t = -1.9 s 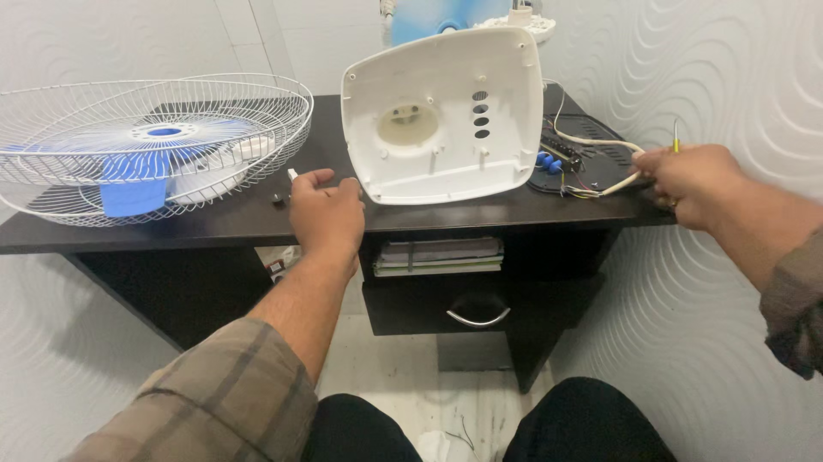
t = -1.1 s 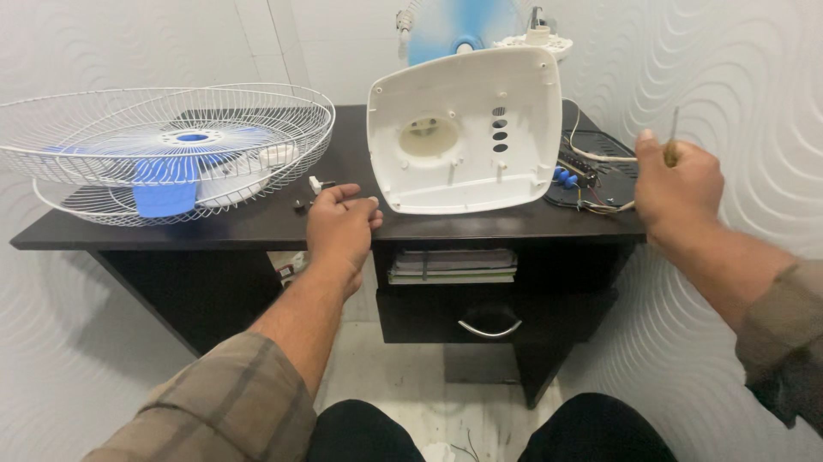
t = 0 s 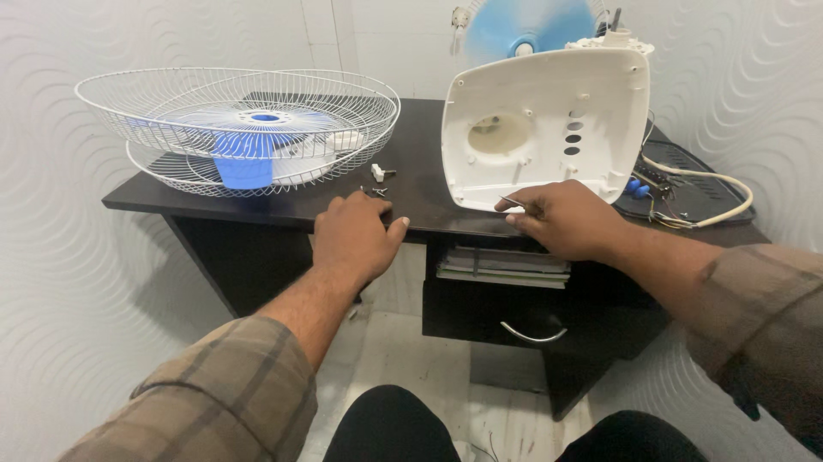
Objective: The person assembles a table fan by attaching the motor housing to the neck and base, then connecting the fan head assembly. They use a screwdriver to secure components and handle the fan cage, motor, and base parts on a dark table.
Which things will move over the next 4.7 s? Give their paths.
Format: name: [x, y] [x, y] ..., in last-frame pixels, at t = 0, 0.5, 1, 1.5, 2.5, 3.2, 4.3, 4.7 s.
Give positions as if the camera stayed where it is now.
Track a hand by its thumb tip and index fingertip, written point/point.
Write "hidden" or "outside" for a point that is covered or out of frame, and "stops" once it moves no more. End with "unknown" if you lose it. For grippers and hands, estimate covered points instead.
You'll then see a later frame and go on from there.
yellow-handled screwdriver: [530, 209] [530, 213] [646, 169] [615, 198] [627, 209] [629, 207] [626, 199] [623, 192]
white fan base with neck: [545, 131] [545, 131] [545, 131] [524, 129] [512, 128] [501, 130] [500, 152] [497, 144]
left hand: [404, 225]/[386, 211] [403, 229]/[383, 209] [402, 228]/[381, 211] [425, 187]/[394, 159] [425, 197]/[412, 158] [415, 185]/[422, 154] [475, 225]/[423, 162] [468, 213]/[420, 163]
right hand: [513, 224]/[505, 209] [508, 230]/[505, 217] [603, 165]/[636, 160] [582, 188]/[582, 192] [601, 186]/[582, 171] [638, 151]/[583, 171] [598, 169]/[595, 189] [579, 181]/[582, 185]

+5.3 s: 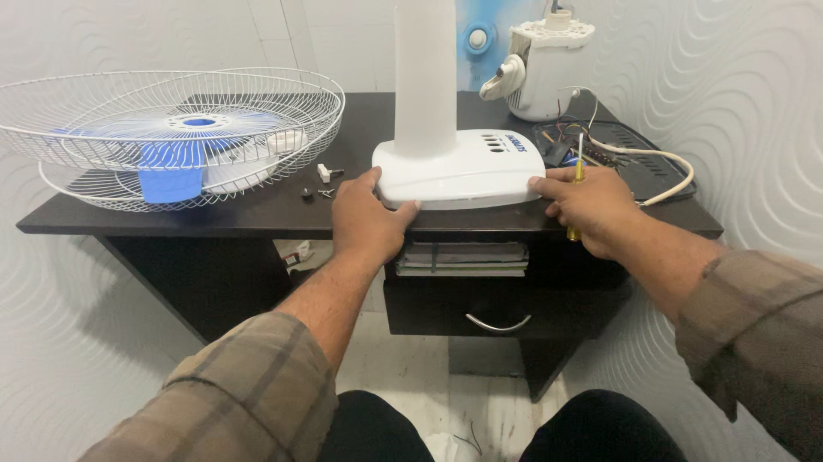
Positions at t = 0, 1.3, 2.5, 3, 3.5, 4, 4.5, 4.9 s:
yellow-handled screwdriver: [577, 182] [564, 189] [556, 184] [493, 177] [445, 190] stops
white fan base with neck: [441, 139] [449, 123] [443, 119] stops
left hand: [414, 206]/[373, 170] [448, 216]/[404, 178] [537, 229]/[519, 217] [487, 204]/[467, 206] [438, 213]/[424, 196] stops
right hand: [531, 184]/[534, 185] [523, 200]/[520, 186] [558, 146]/[521, 164] [535, 178]/[544, 171] [615, 194]/[620, 187] [610, 206]/[601, 203] [607, 213]/[598, 204] [605, 193]/[603, 187]

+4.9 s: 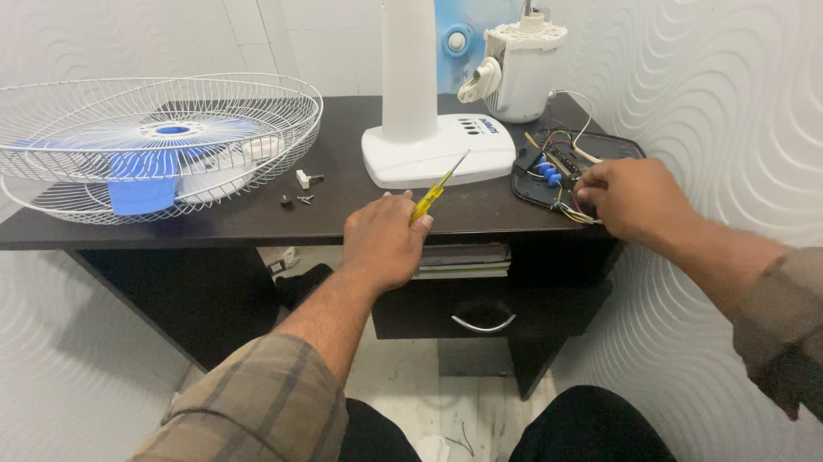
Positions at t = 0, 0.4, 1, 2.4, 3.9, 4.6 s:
yellow-handled screwdriver: [433, 194] [430, 171] [416, 174] stops
left hand: [425, 220]/[410, 200] [450, 208]/[429, 219] [460, 204]/[442, 209] [434, 223]/[411, 218] stops
right hand: [584, 192]/[582, 186] [529, 177]/[524, 182] [468, 203]/[459, 212] [603, 191]/[604, 181] [648, 195]/[649, 203] [650, 165]/[666, 165]

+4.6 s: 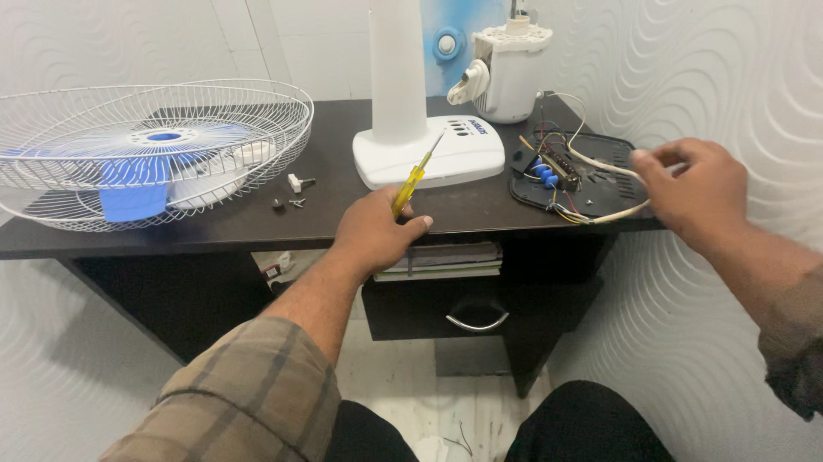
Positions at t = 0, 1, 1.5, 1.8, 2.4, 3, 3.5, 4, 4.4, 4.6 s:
yellow-handled screwdriver: [414, 178] [418, 177] [416, 181] [418, 178] [415, 178] [471, 195] [455, 199] [429, 206] [414, 206] [414, 206]
black base plate with switch and wiring: [581, 176] [577, 173] [585, 179] [585, 178] [574, 190] [560, 207] [556, 214] [548, 222] stops
left hand: [427, 223]/[404, 215] [431, 225]/[407, 217] [431, 224]/[407, 216] [430, 225]/[406, 216] [430, 222]/[406, 220] [499, 235]/[476, 241] [496, 229]/[479, 227] [470, 226]/[458, 235] [447, 224]/[443, 234] [448, 221]/[444, 234]
right hand: [639, 165]/[655, 164] [573, 217]/[589, 193] [653, 180]/[659, 166] [647, 201]/[663, 175] [616, 220]/[617, 182] [596, 233]/[599, 207] [606, 216]/[609, 211] [605, 213]/[616, 187] [598, 214]/[611, 196] [596, 215]/[608, 197]

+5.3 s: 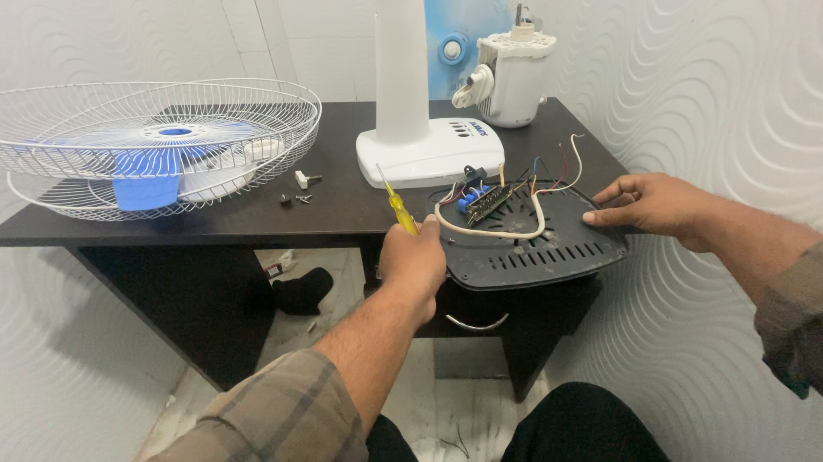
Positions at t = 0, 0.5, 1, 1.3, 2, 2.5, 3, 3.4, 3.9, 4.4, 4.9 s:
yellow-handled screwdriver: [399, 207] [384, 206] [364, 198] [347, 196] [305, 185] [281, 173] [246, 162] [203, 154] [131, 134] [96, 136] [95, 141]
white fan base with neck: [413, 126] [413, 126] [413, 126] [413, 126] [413, 126] [413, 126] [413, 126] [413, 126] [413, 126] [406, 141] [418, 136]
black base plate with switch and wiring: [530, 234] [517, 238] [504, 235] [491, 227] [457, 215] [439, 201] [410, 179] [376, 163] [324, 139] [299, 139] [294, 140]
left hand: [430, 222]/[430, 236] [422, 227]/[417, 226] [405, 221]/[397, 222] [391, 215]/[382, 216] [355, 207]/[348, 206] [334, 191]/[326, 190] [307, 176]/[299, 173] [267, 163]/[263, 165] [208, 145]/[203, 145] [176, 146]/[175, 149] [174, 147]/[172, 151]
right hand: [587, 218]/[594, 211] [592, 212]/[589, 218] [594, 213]/[593, 222] [594, 213]/[591, 218] [594, 209]/[600, 216] [546, 144]/[523, 189] [512, 152]/[507, 181] [500, 140]/[495, 171] [449, 104]/[471, 56] [413, 57]/[436, 37] [413, 56]/[444, 13]

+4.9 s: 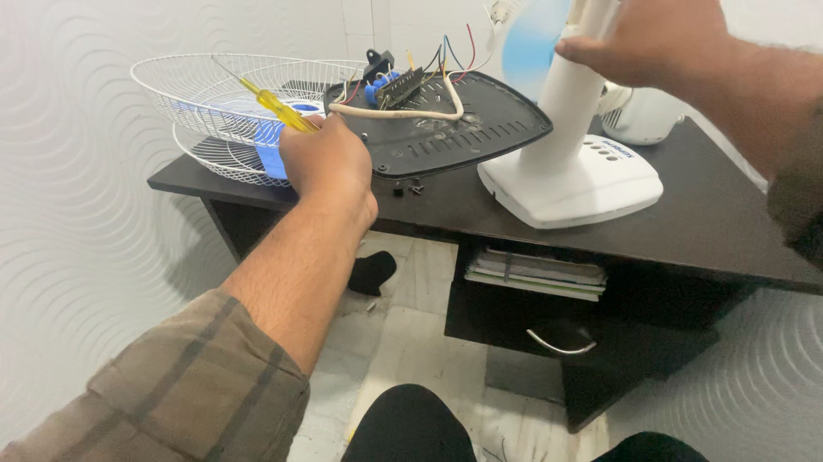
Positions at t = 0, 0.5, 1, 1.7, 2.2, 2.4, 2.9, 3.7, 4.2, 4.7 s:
yellow-handled screwdriver: [273, 101] [308, 117] [329, 125] [335, 124] [377, 148] [380, 143] [387, 133] [299, 95] [273, 102] [260, 106]
white fan base with neck: [566, 135] [662, 164] [717, 172] [730, 173] stops
black base plate with switch and wiring: [436, 123] [462, 140] [477, 146] [482, 152] [517, 181] [517, 171] [518, 152] [428, 101] [374, 109] [366, 113]
left hand: [333, 116]/[327, 119] [367, 131]/[356, 131] [384, 142]/[375, 146] [391, 145]/[382, 147] [430, 166]/[419, 169] [437, 162]/[423, 163] [450, 157]/[427, 149] [383, 116]/[352, 110] [358, 112]/[328, 115] [349, 106]/[318, 112]
right hand: [568, 51]/[611, 9] [675, 82]/outside [732, 122]/outside [598, 140]/[583, 161] [610, 171]/[600, 173] [614, 164]/[601, 165] [614, 156]/[601, 156] [566, 109]/[538, 129] [550, 125]/[527, 155] [556, 136]/[531, 165]

